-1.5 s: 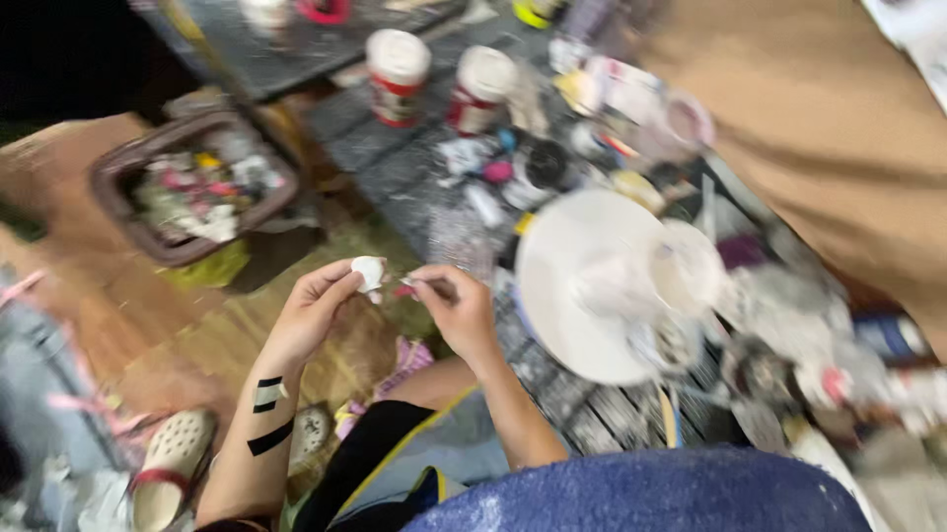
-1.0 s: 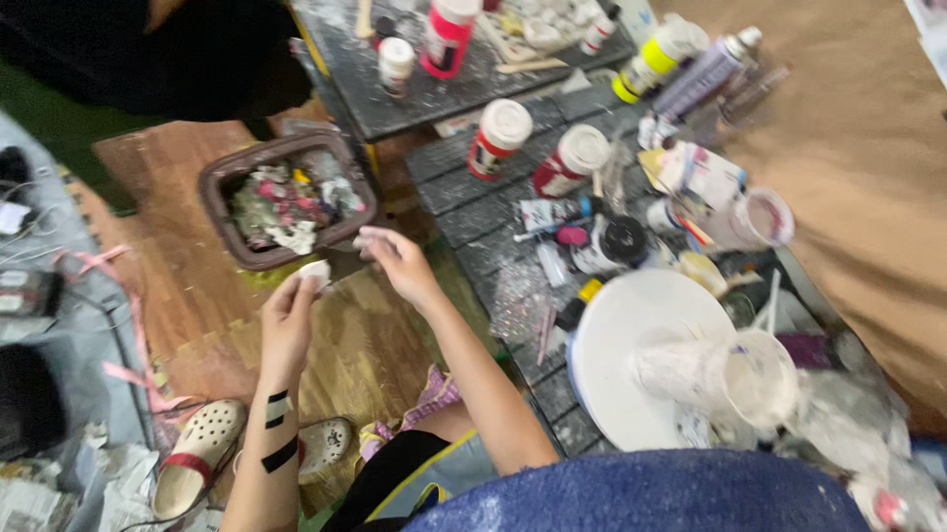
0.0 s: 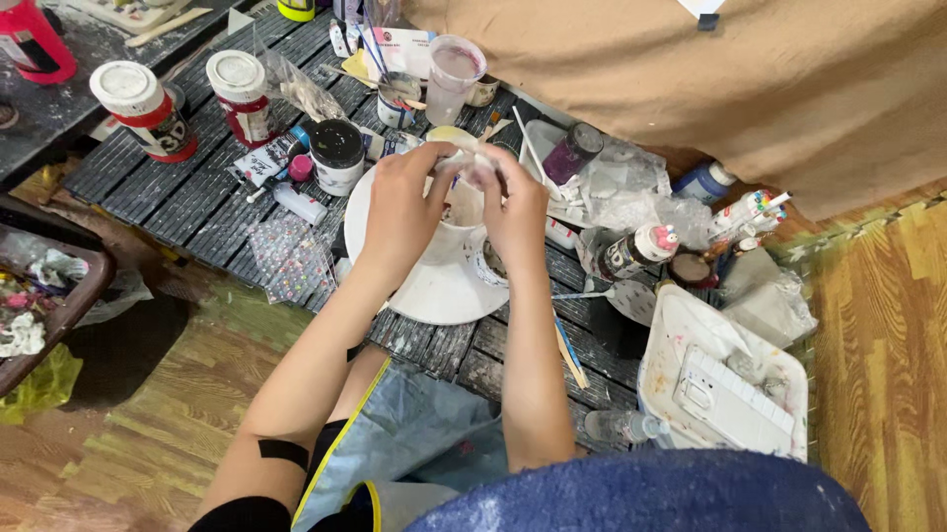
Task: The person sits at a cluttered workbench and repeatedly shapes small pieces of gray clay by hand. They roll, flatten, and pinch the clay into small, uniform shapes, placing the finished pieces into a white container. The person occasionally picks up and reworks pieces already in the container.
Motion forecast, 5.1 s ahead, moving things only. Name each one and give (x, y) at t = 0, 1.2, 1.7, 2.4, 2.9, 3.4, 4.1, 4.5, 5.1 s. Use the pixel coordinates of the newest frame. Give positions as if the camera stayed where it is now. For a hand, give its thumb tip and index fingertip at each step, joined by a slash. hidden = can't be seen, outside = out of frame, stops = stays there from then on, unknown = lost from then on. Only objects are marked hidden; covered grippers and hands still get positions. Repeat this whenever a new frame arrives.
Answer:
left hand: (455, 171)/(449, 158) (446, 166)/(446, 155) (442, 175)/(444, 152) (444, 165)/(442, 155) (445, 165)/(442, 162) (451, 176)/(454, 166) (445, 269)/(403, 224) (427, 246)/(400, 208) (426, 241)/(400, 206)
right hand: (482, 169)/(478, 149) (456, 173)/(464, 169) (456, 174)/(464, 154) (453, 175)/(462, 154) (458, 170)/(468, 165) (475, 176)/(473, 144) (593, 223)/(584, 211) (588, 225)/(590, 220) (564, 211)/(570, 205)

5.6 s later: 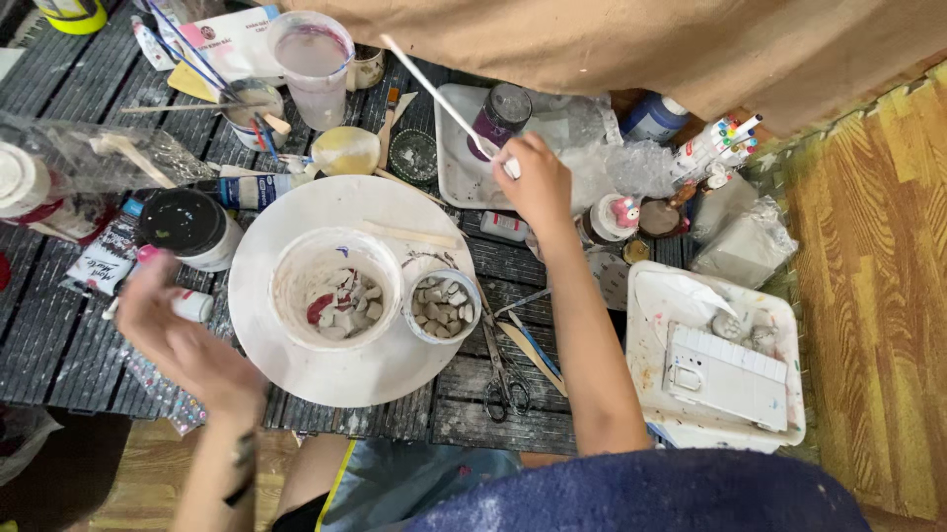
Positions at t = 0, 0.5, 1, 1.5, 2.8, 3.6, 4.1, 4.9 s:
large white plastic cup of clay pieces: (337, 288) (337, 288) (337, 288) (337, 288) (356, 298) (347, 288) (344, 288) (341, 268)
long white plastic spoon: (447, 103) (188, 222) (197, 425) (177, 198) (460, 178) stops
red-and-white clay fragment: (318, 309) (318, 309) (318, 309) (318, 309) (348, 308) (334, 306) (331, 310) hidden
crumpled clear plastic bag: (570, 133) (570, 133) (570, 133) (570, 133) (593, 134) (578, 131) (577, 128) (529, 211)
left hand: (181, 323)/(163, 270) (198, 157)/(233, 156) (293, 357)/(311, 318) (151, 163)/(216, 176) (344, 289)/(354, 254) (332, 269)/(337, 245) (331, 277)/(333, 249) (204, 256)/(233, 241)
right hand: (495, 164)/(503, 165) (382, 260)/(384, 245) (483, 185)/(488, 176) (479, 175)/(482, 171) (541, 145)/(545, 129) (540, 164)/(556, 136) (527, 158)/(552, 137) (563, 98)/(538, 131)

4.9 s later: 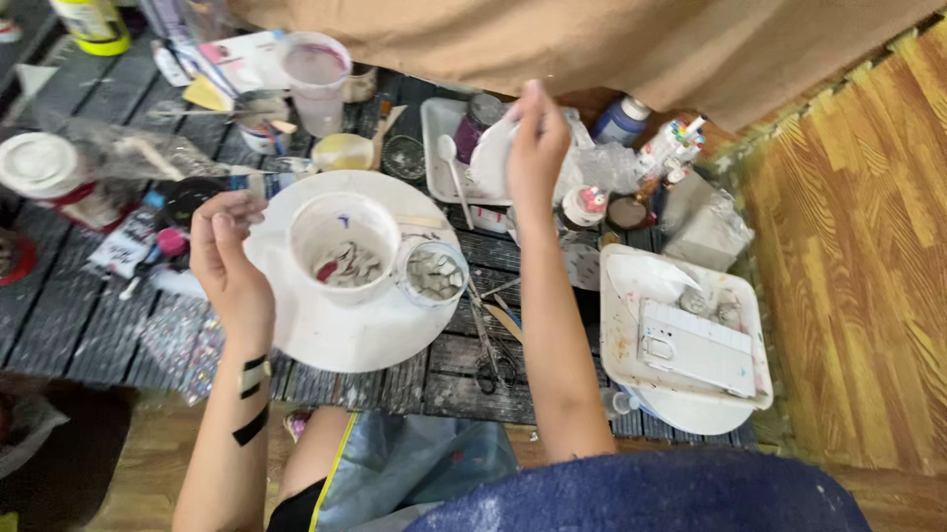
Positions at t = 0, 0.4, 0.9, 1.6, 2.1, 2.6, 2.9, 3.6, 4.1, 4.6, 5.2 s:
large white plastic cup of clay pieces: (345, 247) (345, 247) (345, 247) (352, 284) (340, 312) (342, 309) (325, 256) (288, 258) stops
white flower-shaped clay disc: (500, 160) (290, 213) (252, 207) (296, 297) (279, 336) (318, 330) (276, 289) (338, 337) (318, 343) stops
red-and-white clay fragment: hidden hidden hidden hidden hidden hidden (400, 277) (422, 307) (370, 355) (377, 355) (378, 361)
left hand: (229, 212)/(254, 204) (284, 228)/(255, 211) (237, 221)/(231, 210) (278, 309)/(263, 292) (259, 352)/(244, 332) (298, 343)/(286, 322) (250, 302)/(239, 281) (336, 334)/(315, 320) (358, 372)/(353, 349) (351, 378)/(352, 353) (350, 382)/(354, 359)
right hand: (533, 94)/(514, 125) (322, 121)/(318, 134) (282, 149)/(294, 163) (333, 266)/(300, 256) (336, 319)/(302, 306) (318, 315)/(331, 303) (411, 294)/(415, 272) (435, 319)/(424, 306) (382, 354)/(373, 352) (383, 356)/(382, 349) (384, 364)/(383, 360)

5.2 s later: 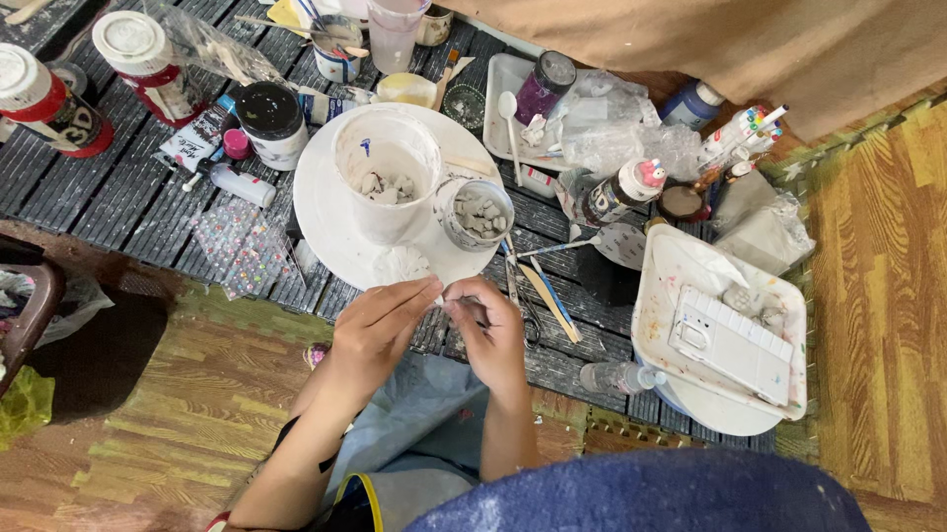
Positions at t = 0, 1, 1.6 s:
red-and-white clay fragment: (441, 300) (447, 305) (419, 291)
left hand: (421, 309)/(433, 285) (426, 318)/(441, 292) (405, 293)/(413, 274)

